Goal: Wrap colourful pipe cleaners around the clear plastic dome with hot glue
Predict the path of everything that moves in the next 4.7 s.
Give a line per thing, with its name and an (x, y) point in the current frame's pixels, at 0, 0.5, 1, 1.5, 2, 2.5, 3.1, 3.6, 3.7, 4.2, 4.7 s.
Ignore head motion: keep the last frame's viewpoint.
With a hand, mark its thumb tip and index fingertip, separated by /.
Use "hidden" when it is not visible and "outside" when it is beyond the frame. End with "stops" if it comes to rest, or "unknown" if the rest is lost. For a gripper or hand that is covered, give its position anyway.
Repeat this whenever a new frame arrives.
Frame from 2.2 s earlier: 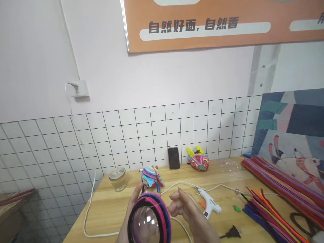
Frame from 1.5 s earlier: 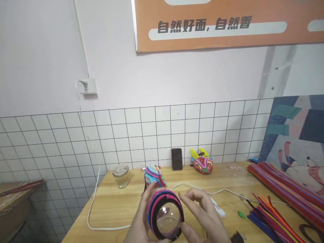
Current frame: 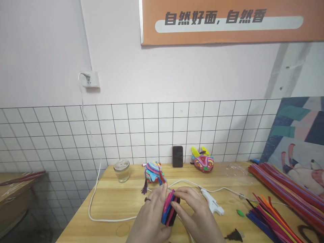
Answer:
clear plastic dome wrapped with pipe cleaners: (170, 208) (171, 208) (166, 207) (169, 215) (166, 205) (158, 196) (155, 192) (162, 200) (164, 203) (165, 203) (166, 209)
left hand: (160, 221)/(167, 184) (168, 227)/(163, 180) (163, 215)/(156, 175) (171, 230)/(168, 191) (170, 214)/(157, 178) (161, 203)/(150, 175) (158, 200)/(148, 175) (163, 205)/(156, 177) (164, 209)/(158, 177) (167, 222)/(160, 180) (166, 226)/(166, 190)
right hand: (175, 201)/(172, 197) (190, 184)/(190, 198) (178, 212)/(174, 184) (185, 214)/(176, 190) (186, 213)/(178, 189) unknown

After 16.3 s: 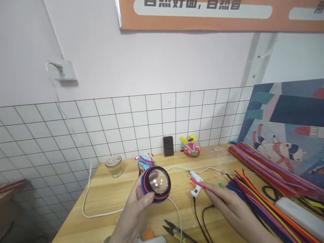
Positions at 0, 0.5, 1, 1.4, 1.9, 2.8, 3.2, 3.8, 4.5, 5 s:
clear plastic dome wrapped with pipe cleaners: (156, 184) (159, 186) (162, 186) (162, 186) (162, 186) (161, 189) (161, 190) (161, 192) (163, 194) (163, 195)
pink pipe cleaner: (202, 186) (170, 198) (172, 198) (171, 198) (170, 198) (167, 203) (170, 203) (171, 205) (182, 206) (170, 208)
left hand: (154, 190)/(152, 170) (153, 189)/(154, 169) (157, 194)/(154, 170) (158, 195)/(155, 171) (160, 194)/(154, 171) (160, 194)/(157, 173) (159, 194)/(157, 175) (158, 195)/(158, 176) (161, 192)/(164, 178) (161, 194)/(165, 183)
right hand: (206, 193)/(196, 185) (179, 200)/(171, 198) (179, 201)/(175, 202) (178, 201)/(174, 204) (177, 200)/(174, 206) (174, 204)/(169, 206) (179, 202)/(173, 209) (178, 203)/(175, 212) (180, 207)/(167, 207) (179, 209)/(172, 214)

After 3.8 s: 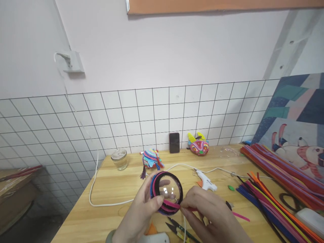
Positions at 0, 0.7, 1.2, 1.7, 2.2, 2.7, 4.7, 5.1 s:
clear plastic dome wrapped with pipe cleaners: (167, 192) (168, 194) (168, 195) (167, 198) (168, 198) (167, 198) (164, 198) (164, 195)
pink pipe cleaner: (178, 207) (190, 209) (176, 210) (176, 213) (172, 210) (175, 213) (184, 209) (183, 205)
left hand: (164, 194)/(164, 174) (167, 192)/(170, 176) (167, 194)/(170, 182) (164, 197)/(168, 178) (164, 190)/(169, 180) (169, 199)/(172, 182) (170, 202)/(168, 181) (167, 195)/(167, 181)
right hand: (186, 206)/(182, 215) (187, 210)/(172, 208) (186, 212)/(178, 217) (185, 213)/(178, 218) (181, 208)/(185, 222) (183, 213)/(178, 218) unknown

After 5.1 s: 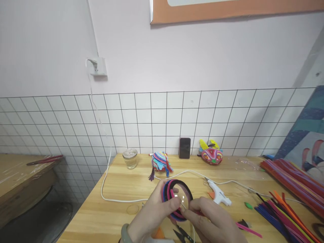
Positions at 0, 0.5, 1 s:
pink pipe cleaner: (197, 213) (179, 210) (179, 203)
left hand: (182, 199)/(180, 185) (181, 194)/(176, 178) (180, 190)/(180, 188)
right hand: (188, 208)/(189, 221) (191, 213)/(181, 213) (191, 214)/(181, 208)

